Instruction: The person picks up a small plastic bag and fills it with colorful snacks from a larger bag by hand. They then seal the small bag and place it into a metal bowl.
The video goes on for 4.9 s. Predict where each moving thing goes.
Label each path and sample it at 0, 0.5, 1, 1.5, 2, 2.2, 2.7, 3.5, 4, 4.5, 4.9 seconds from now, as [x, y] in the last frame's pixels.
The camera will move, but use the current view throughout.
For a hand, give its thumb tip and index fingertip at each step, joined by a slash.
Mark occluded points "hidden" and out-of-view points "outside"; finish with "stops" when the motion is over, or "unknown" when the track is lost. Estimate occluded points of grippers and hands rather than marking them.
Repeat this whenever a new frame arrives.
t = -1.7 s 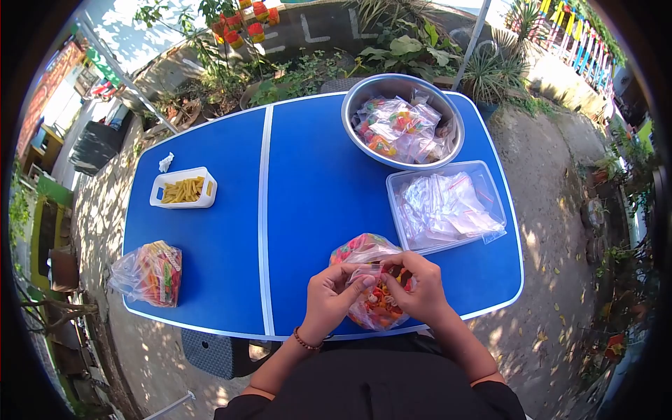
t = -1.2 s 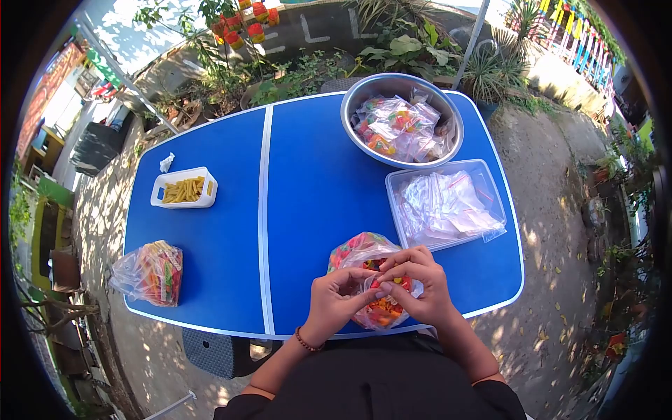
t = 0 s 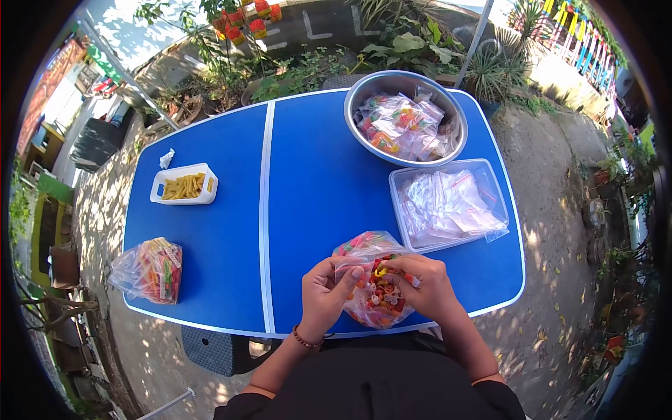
small clear zip bag: [354, 275] [369, 290] [360, 275] [356, 276] [375, 286] [376, 290] [350, 273] [348, 271] [355, 274] [377, 291] [382, 289]
left hand: [357, 270]/[359, 263] [377, 295]/[375, 279] [357, 266]/[367, 264] [356, 268]/[363, 263] [377, 291]/[374, 273] [381, 291]/[380, 273] [345, 259]/[356, 255] [326, 252]/[349, 247] [351, 266]/[355, 259] [379, 293]/[377, 271] [380, 284]/[382, 274]
right hand: [391, 277]/[391, 267] [392, 286]/[391, 277] [401, 270]/[393, 261] [400, 264]/[396, 260] [405, 270]/[409, 264] [394, 285]/[392, 278] [396, 276]/[384, 267] [373, 268]/[377, 263] [378, 278]/[383, 269] [392, 290]/[388, 276] [399, 278]/[403, 274]

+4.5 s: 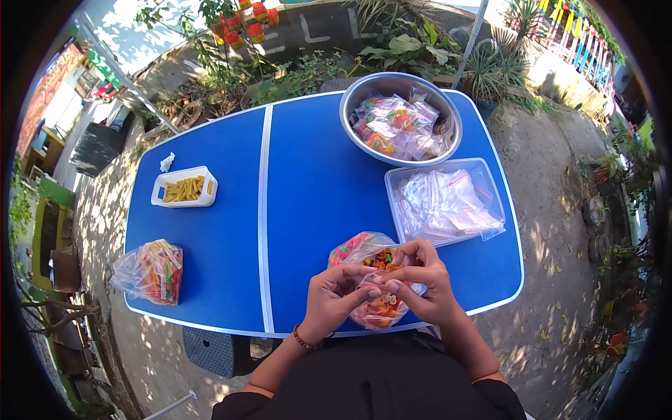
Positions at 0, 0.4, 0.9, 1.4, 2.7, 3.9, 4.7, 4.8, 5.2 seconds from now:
small clear zip bag: [373, 289] [378, 286] [379, 292] [377, 295] [386, 282] [404, 149] [391, 129] stops
small clear zip bag: hidden hidden hidden hidden hidden hidden [424, 184] [411, 195] [378, 263]
left hand: [374, 291]/[373, 270] [375, 282]/[378, 272] [365, 278]/[363, 274] [371, 283]/[371, 280] [375, 284]/[376, 273] [351, 233]/[362, 224] [359, 252]/[372, 242] [361, 255]/[378, 248] [369, 256]/[384, 250]
right hand: [388, 287]/[383, 274] [394, 276]/[398, 271] [397, 282]/[400, 278] [391, 289]/[393, 281] [395, 285]/[392, 270] [409, 153]/[410, 157] [425, 203]/[428, 202] [420, 217]/[423, 216] [402, 283]/[396, 276]

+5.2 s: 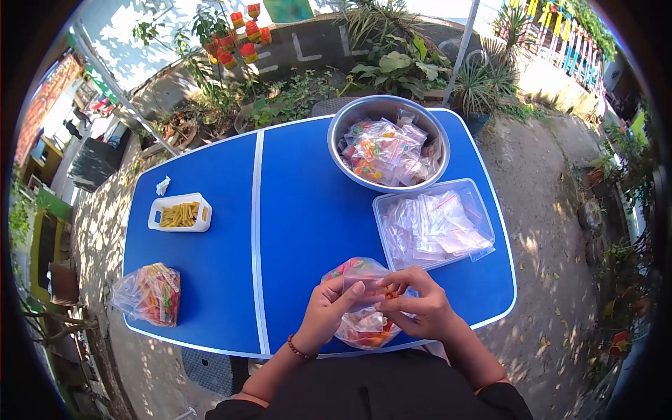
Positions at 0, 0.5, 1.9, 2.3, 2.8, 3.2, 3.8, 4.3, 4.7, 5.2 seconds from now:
small clear zip bag: [365, 291] [344, 300] [359, 316] [359, 313] [343, 302] [340, 302] [348, 304] [352, 307] [360, 314] [363, 314]
left hand: [356, 284]/[372, 277] [347, 294]/[350, 287] [365, 320]/[366, 303] [364, 315]/[369, 297] [347, 299]/[350, 290] [339, 294]/[345, 287] [351, 301]/[352, 292] [358, 306]/[358, 296] [366, 316]/[365, 302] [370, 312]/[372, 299]
right hand: [389, 309]/[382, 303] [387, 302]/[377, 293] [374, 314]/[369, 306] [382, 310]/[373, 299] [372, 298]/[371, 291] [363, 312]/[362, 303] [385, 299]/[382, 290] [394, 285]/[388, 275] [386, 299]/[380, 288] [383, 309]/[376, 303]

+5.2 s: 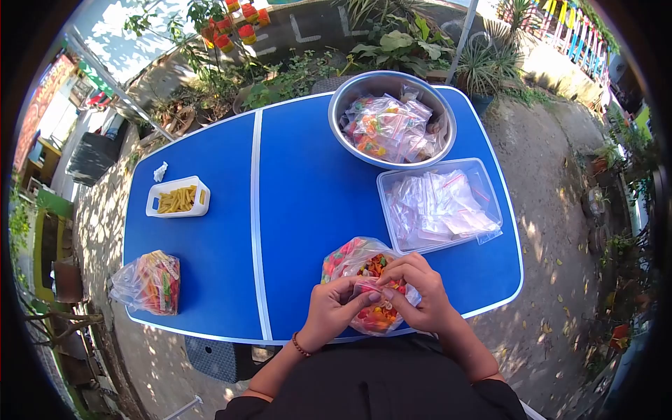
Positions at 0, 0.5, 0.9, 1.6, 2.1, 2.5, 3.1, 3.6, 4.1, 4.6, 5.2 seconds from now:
small clear zip bag: [368, 297] [352, 282] [356, 284] [354, 284] [366, 293] [370, 297] [349, 282] [354, 287] [369, 299] [351, 284] [365, 294]
left hand: [375, 295]/[377, 282] [353, 279]/[361, 267] [356, 283]/[363, 273] [354, 283]/[355, 273] [366, 293]/[364, 280] [372, 298]/[375, 282] [345, 275]/[353, 269] [357, 286]/[359, 278] [372, 301]/[372, 285] [350, 279]/[357, 273] [369, 295]/[369, 280]
right hand: [389, 292]/[382, 286] [382, 290]/[380, 284] [380, 291]/[377, 283] [380, 283]/[383, 268] [389, 286]/[388, 279] [387, 291]/[381, 290] [392, 275]/[380, 260] [386, 277]/[384, 270] [385, 292]/[382, 287] [383, 285]/[377, 281] [390, 286]/[387, 280]

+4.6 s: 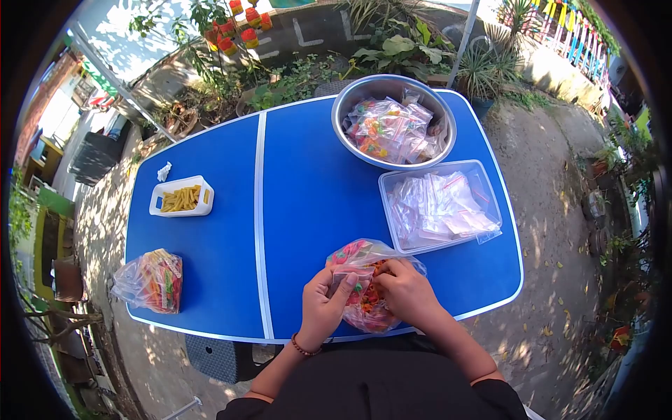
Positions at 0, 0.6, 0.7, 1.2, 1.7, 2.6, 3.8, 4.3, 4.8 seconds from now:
small clear zip bag: [353, 282] [367, 292] [371, 294] [371, 292] [376, 297] [381, 308] [371, 135] stops
small clear zip bag: hidden hidden hidden hidden hidden hidden [408, 207] [372, 265] [347, 287]
left hand: [352, 276]/[359, 271] [371, 292]/[371, 278] [372, 293]/[375, 279] [363, 285]/[376, 280] [365, 289]/[365, 280] [379, 304]/[373, 296] [368, 268]/[364, 250] [368, 274]/[361, 241] [340, 277]/[347, 269]
right hand: [385, 284]/[378, 279] [391, 283]/[389, 277] [387, 290]/[383, 284] [387, 291]/[386, 280] [394, 291]/[394, 283] [396, 306]/[399, 299] [406, 229]/[401, 208] [395, 260]/[401, 253] [377, 290]/[373, 282]

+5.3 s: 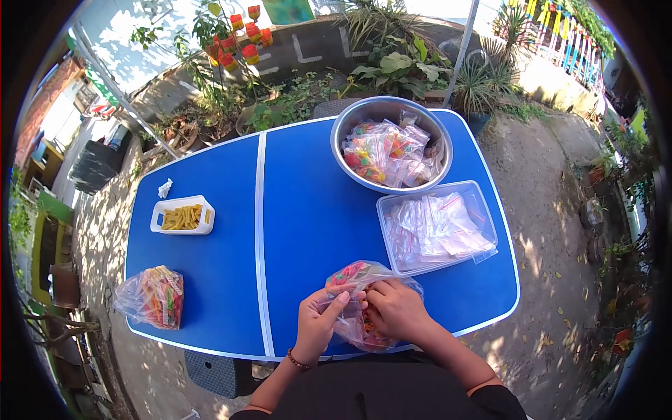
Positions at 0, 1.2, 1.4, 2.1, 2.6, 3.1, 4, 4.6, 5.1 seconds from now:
small clear zip bag: [350, 301] [347, 305] [350, 305] [343, 306] [359, 311] [369, 324] [369, 320] [346, 304] [366, 320]
left hand: [342, 292]/[353, 286] [354, 304]/[359, 291] [350, 303]/[357, 291] [345, 303]/[347, 293] [366, 317]/[362, 300] [370, 328]/[374, 307] [370, 321]/[374, 304] [336, 295]/[345, 286] [373, 324]/[369, 310]
right hand: [372, 309]/[370, 298] [378, 311]/[377, 302] [364, 317]/[366, 306] [373, 312]/[374, 307] [388, 310]/[392, 304] [387, 328]/[389, 319] [391, 317]/[380, 310] [364, 310]/[364, 304] [382, 312]/[385, 303]

